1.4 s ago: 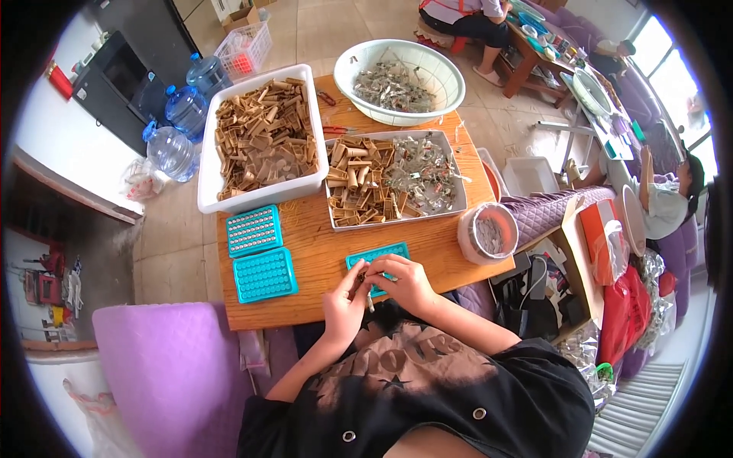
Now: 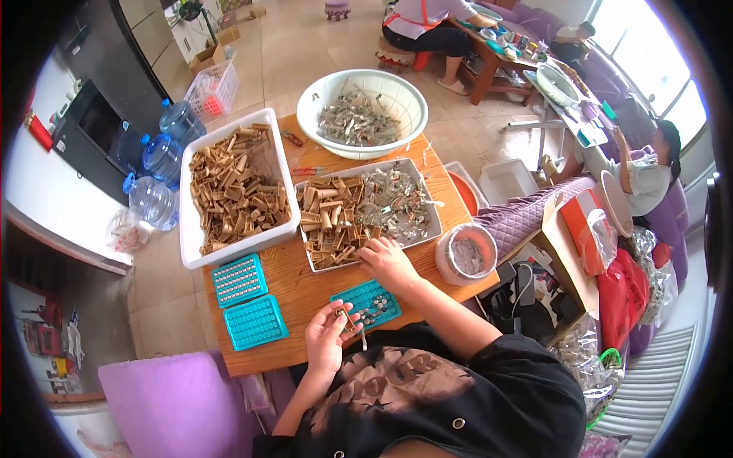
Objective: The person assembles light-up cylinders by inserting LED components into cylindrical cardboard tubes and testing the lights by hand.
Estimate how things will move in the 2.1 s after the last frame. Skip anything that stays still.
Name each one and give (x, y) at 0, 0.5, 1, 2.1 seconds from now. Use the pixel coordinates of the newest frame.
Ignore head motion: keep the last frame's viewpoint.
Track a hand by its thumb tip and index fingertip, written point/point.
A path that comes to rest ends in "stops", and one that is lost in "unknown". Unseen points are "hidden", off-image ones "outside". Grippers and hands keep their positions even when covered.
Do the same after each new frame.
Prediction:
brown cardboard tube piece: hidden (359, 272) (346, 292) (340, 306)
right hand: (362, 266)/(360, 256) (365, 275)/(363, 265) (354, 299)/(353, 290) (347, 318)/(347, 303)

